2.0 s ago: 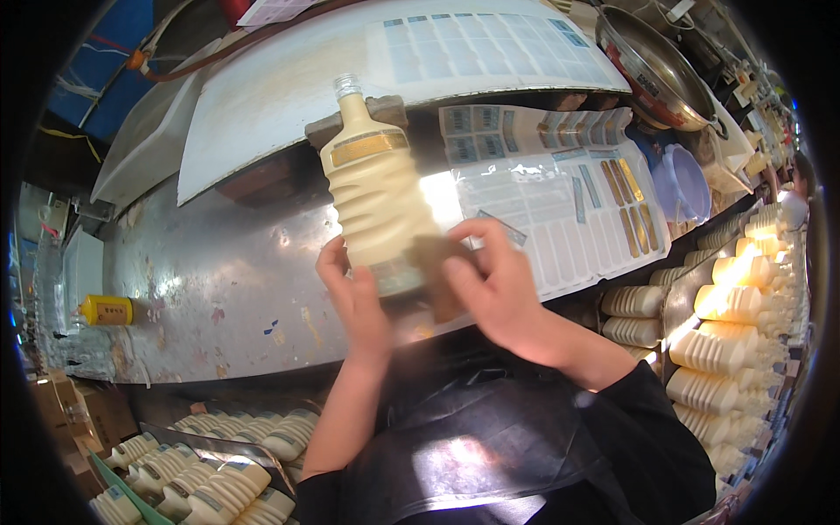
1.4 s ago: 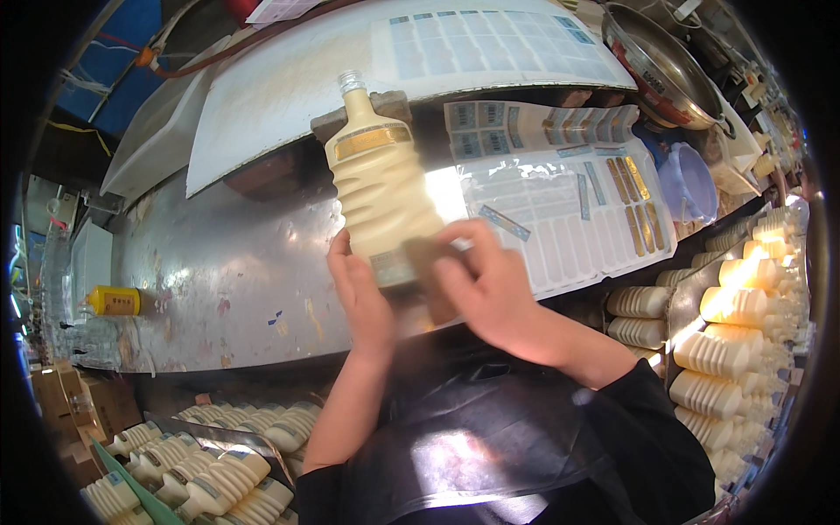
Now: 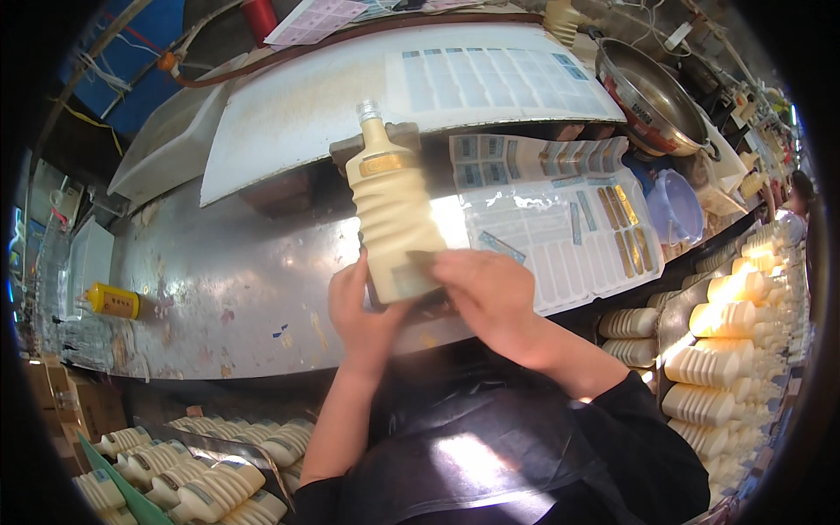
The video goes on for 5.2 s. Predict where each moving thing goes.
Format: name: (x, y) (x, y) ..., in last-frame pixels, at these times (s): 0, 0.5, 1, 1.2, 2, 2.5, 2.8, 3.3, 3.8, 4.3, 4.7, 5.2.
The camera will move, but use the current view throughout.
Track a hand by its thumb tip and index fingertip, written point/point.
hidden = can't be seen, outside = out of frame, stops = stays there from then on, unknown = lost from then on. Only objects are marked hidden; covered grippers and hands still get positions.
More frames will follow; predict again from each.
cream ribbed bottle: (394, 218) (396, 214) (406, 205) (399, 204) (396, 210) (400, 210) (396, 216) stops
brown scraper card: (425, 268) (431, 304) (516, 295) (540, 312) (533, 274) (525, 240) (446, 194) (450, 213) (453, 229) (453, 224) (453, 222) (461, 213)
narrow blue label strip: (501, 247) (501, 247) (503, 247) (504, 247) (522, 304) (467, 214) (360, 164) (392, 175) stops
left hand: (405, 290)/(367, 250) (411, 291)/(373, 247) (427, 285)/(431, 247) (418, 292)/(432, 258) (418, 292)/(395, 241) (414, 237)/(355, 196) (403, 229)/(345, 186) (368, 177)/(361, 177) (354, 179)/(353, 175) (341, 184)/(350, 176) (364, 183)/(359, 173) (344, 188)/(351, 174)
right hand: (451, 290)/(442, 278) (439, 302)/(422, 280) (494, 237)/(480, 227) (531, 264)/(524, 247) (538, 330)/(533, 314) (467, 209)/(472, 217) (412, 169)/(401, 163) (448, 184)/(417, 170) (416, 171)/(412, 165) (411, 174)/(413, 164) (408, 176)/(414, 163) (417, 160)/(413, 159)

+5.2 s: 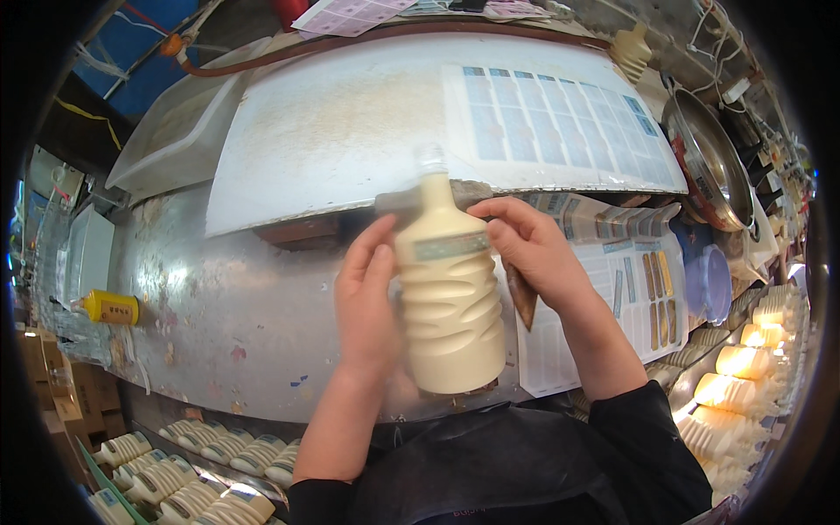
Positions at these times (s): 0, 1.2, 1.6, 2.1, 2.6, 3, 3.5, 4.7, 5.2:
brown scraper card: (521, 297) (516, 302) (531, 305) (523, 329) (516, 313) (510, 309) (517, 300) (525, 309) (514, 300)
narrow blue label strip: (450, 245) (449, 248) (457, 246) (437, 250) (437, 250) (437, 251) (433, 251) (446, 247) (445, 250)
left hand: (388, 247)/(395, 225) (411, 248)/(401, 227) (456, 297)/(405, 245) (430, 291)/(402, 244) (418, 284)/(376, 232) (405, 254)/(393, 230) (377, 257)/(385, 230) (411, 277)/(394, 244) (406, 251)/(397, 234)
right hand: (482, 227)/(472, 217) (477, 235)/(470, 226) (499, 240)/(470, 246) (498, 257)/(466, 233) (483, 241)/(473, 221) (471, 237)/(469, 225) (493, 235)/(476, 226) (511, 239)/(495, 212) (476, 232)/(475, 224)

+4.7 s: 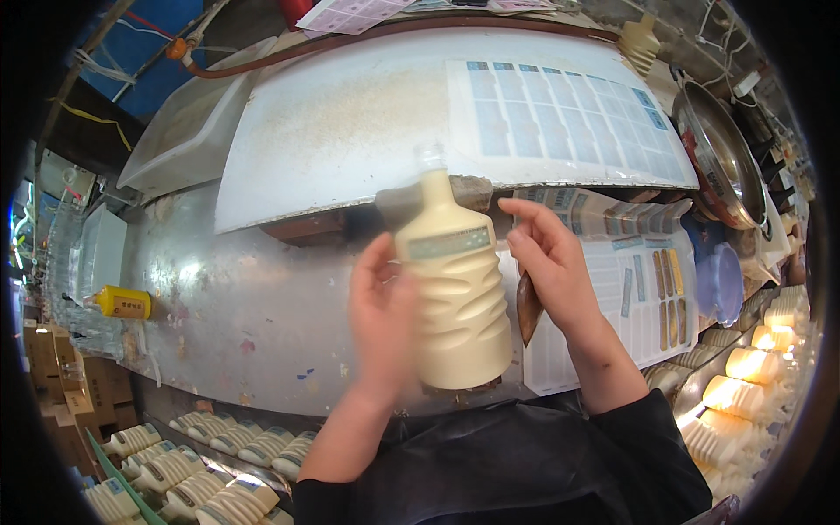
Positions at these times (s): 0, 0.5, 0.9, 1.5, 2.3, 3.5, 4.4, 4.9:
brown scraper card: (528, 307) (517, 298) (502, 293) (478, 289) (496, 161) (456, 186) (475, 198) (531, 186)
narrow blue label strip: (448, 243) (447, 246) (427, 241) (426, 230) (442, 235) (451, 244) (448, 247) (435, 251)
left hand: (412, 274)/(397, 240) (407, 247)/(400, 230) (385, 243)/(379, 222) (467, 310)/(416, 235) (389, 239)/(391, 223) (479, 287)/(414, 235) (451, 247)/(417, 225) (379, 243)/(407, 228)
right hand: (514, 236)/(498, 208) (478, 229)/(478, 220) (463, 229)/(469, 220) (460, 222)/(467, 213) (508, 165)/(507, 125) (465, 191)/(462, 143) (487, 197)/(486, 153) (534, 190)/(549, 148)

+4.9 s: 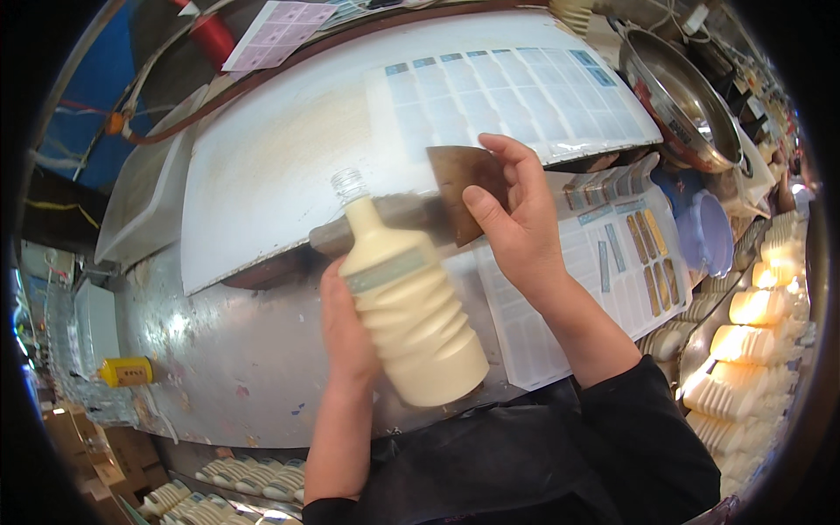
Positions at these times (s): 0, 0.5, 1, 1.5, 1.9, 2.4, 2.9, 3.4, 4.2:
brown scraper card: (465, 188) (451, 310) (456, 309) (451, 321) (455, 316) (348, 223) (421, 202) (370, 295) (418, 220)
narrow blue label strip: (387, 272) (378, 277) (379, 277) (407, 263) (394, 269) (393, 268) (392, 267) (393, 253) (378, 258)
left hand: (329, 277)/(357, 255) (329, 269)/(362, 259) (325, 268)/(368, 255) (348, 268)/(375, 263) (342, 270)/(374, 260) (428, 320)/(354, 269) (433, 320)/(342, 271) (423, 308)/(363, 274) (420, 330)/(335, 269)
right hand: (468, 192)/(476, 142) (397, 253)/(403, 245) (400, 257)/(411, 240) (383, 274)/(420, 247) (394, 264)/(421, 245) (360, 236)/(357, 187) (426, 202)/(426, 163) (409, 321)/(384, 314) (442, 226)/(438, 186)

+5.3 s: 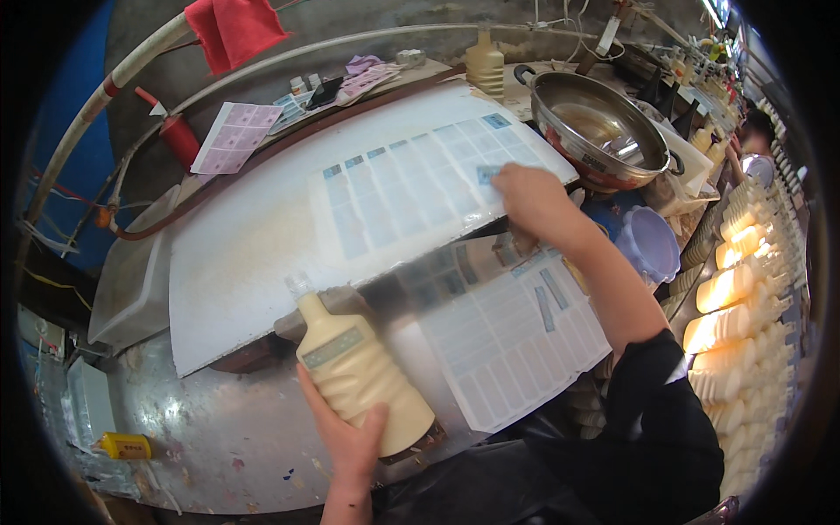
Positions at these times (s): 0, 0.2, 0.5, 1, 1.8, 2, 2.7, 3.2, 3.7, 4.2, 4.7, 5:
brown scraper card: (522, 239) (520, 263) (513, 291) (493, 348) (454, 438) (452, 439) (454, 438) (471, 431) (462, 443) stops
narrow blue label strip: (332, 348) (330, 341) (334, 329) stops
rectangular blue label: (490, 175) (486, 199) (474, 246) (381, 433) (390, 424) stops
left hand: (380, 406)/(303, 362) (366, 401)/(297, 363) (383, 426)/(331, 401) (366, 422)/(334, 397) (380, 420)/(337, 397) (379, 421)/(335, 395) (279, 443)/(271, 427) (378, 421)/(338, 397) (373, 427)/(336, 400) (377, 426)/(336, 399) stops
right hand: (511, 196)/(501, 185) (505, 225)/(497, 209) (486, 249)/(491, 246) (421, 438)/(411, 433) (409, 408)/(414, 362) (406, 411)/(415, 364) (410, 408)/(415, 363) (419, 398)/(418, 366) (415, 413)/(415, 368) stops

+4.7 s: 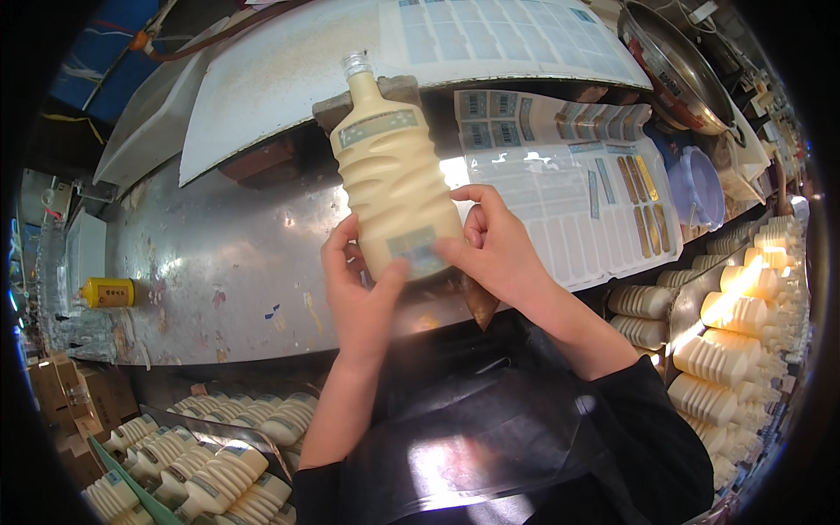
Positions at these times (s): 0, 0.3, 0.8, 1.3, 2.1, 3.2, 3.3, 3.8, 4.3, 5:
brown scraper card: (480, 301) (480, 300) (483, 303) (479, 303) (448, 216) (454, 241) (455, 241) (438, 246) (418, 253) (464, 222)
right hand: (438, 245)/(456, 201) (438, 246)/(457, 201) (436, 248)/(456, 203) (436, 251)/(457, 202) (456, 218)/(450, 184) (461, 233)/(476, 209) (464, 231)/(479, 208) (438, 315)/(411, 298) (438, 261)/(435, 240) (477, 208)/(480, 191)

